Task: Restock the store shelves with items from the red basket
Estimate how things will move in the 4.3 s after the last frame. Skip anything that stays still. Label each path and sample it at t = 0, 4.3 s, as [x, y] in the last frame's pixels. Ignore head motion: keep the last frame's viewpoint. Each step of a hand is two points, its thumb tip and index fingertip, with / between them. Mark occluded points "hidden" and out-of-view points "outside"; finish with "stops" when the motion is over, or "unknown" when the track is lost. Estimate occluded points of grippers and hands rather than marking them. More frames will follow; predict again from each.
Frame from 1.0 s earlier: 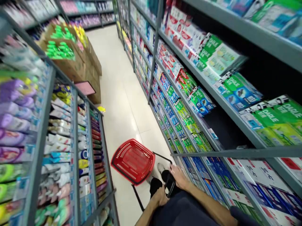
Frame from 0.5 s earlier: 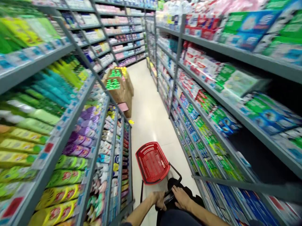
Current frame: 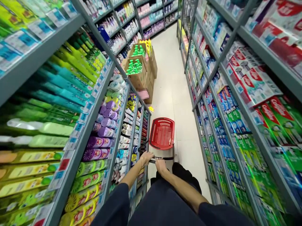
red basket shopping cart: [162, 134] [140, 26]
left hand: [149, 164]/[154, 158] [132, 33]/[132, 34]

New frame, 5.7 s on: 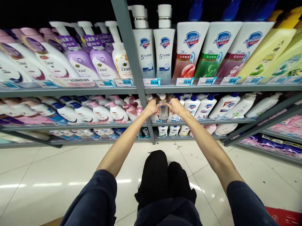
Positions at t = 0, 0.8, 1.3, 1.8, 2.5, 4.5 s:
left hand: [162, 104]/[159, 100] [162, 104]/[159, 99] [173, 105]/[174, 102] [165, 102]/[162, 99] [166, 99]/[165, 100] [153, 176]/[152, 164]
right hand: [163, 103]/[165, 102] [169, 109]/[172, 101] [175, 107]/[180, 98] [176, 107]/[180, 101] [171, 106]/[184, 97] [200, 137]/[202, 136]

